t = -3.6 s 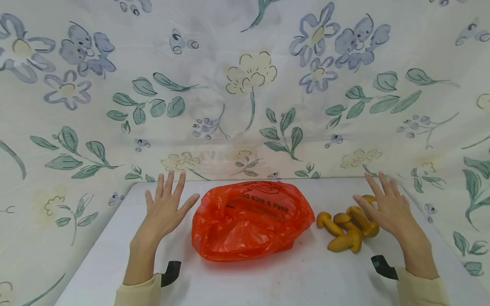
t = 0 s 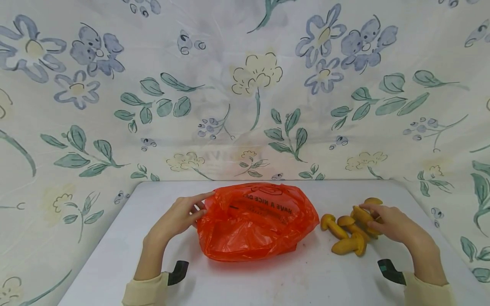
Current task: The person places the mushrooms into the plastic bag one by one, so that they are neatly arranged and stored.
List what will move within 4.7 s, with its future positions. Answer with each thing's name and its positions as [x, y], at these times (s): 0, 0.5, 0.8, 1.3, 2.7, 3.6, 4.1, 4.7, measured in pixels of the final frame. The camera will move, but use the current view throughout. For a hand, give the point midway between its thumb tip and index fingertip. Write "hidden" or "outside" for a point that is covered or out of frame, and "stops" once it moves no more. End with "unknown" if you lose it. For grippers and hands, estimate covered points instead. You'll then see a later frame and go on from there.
yellow-brown mushroom: [364, 217] [361, 210] [359, 204] [348, 204] [321, 191] [292, 182] [275, 190] [263, 201]
right hand: [349, 216] [347, 210] [344, 206] [332, 206] [307, 193] [277, 186] [260, 194] [249, 204]

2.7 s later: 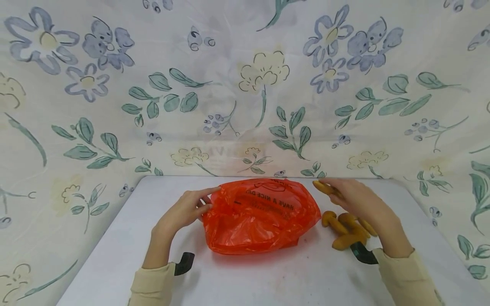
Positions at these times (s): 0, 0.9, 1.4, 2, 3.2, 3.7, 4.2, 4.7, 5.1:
yellow-brown mushroom: [324, 188] [296, 179] [279, 186] [268, 197] [257, 211] [257, 213] [259, 212] [263, 208] [263, 208]
right hand: [310, 190] [281, 182] [264, 190] [253, 199] [240, 213] [243, 214] [245, 211] [243, 204] [247, 200]

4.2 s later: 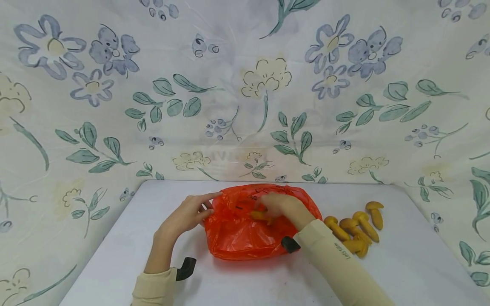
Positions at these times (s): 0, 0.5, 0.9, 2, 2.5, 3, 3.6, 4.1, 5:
right hand: [246, 215] [244, 208] [249, 205] [276, 195] [289, 196] [299, 201] [306, 207] [314, 210] [330, 208]

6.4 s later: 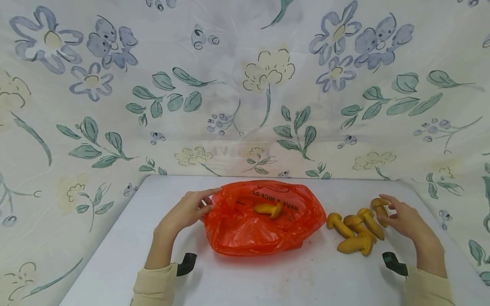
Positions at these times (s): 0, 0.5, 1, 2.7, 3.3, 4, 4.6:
yellow-brown mushroom: [381, 212] [381, 211] [381, 211] [382, 202] [377, 197] [361, 195] [349, 197]
right hand: [364, 207] [362, 210] [363, 209] [362, 202] [357, 196] [341, 194] [330, 197]

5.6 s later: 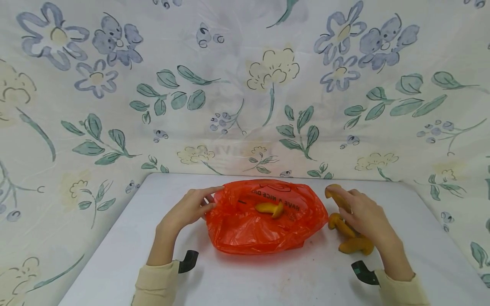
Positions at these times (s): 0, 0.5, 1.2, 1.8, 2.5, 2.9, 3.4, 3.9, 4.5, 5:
yellow-brown mushroom: [338, 198] [336, 197] [328, 186] [308, 184] [283, 197] [276, 202] [265, 205] [254, 206] stops
right hand: [319, 199] [317, 198] [308, 189] [290, 190] [269, 203] [263, 204] [251, 205] [239, 210] stops

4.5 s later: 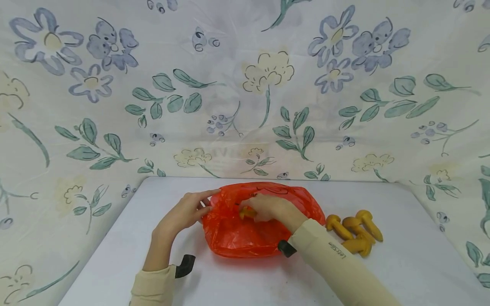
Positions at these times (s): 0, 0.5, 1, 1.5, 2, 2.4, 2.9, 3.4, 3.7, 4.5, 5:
right hand: [234, 216] [234, 215] [232, 214] [244, 209] [256, 205] [262, 207] [277, 206] [296, 200] [304, 198] [313, 205] [318, 208]

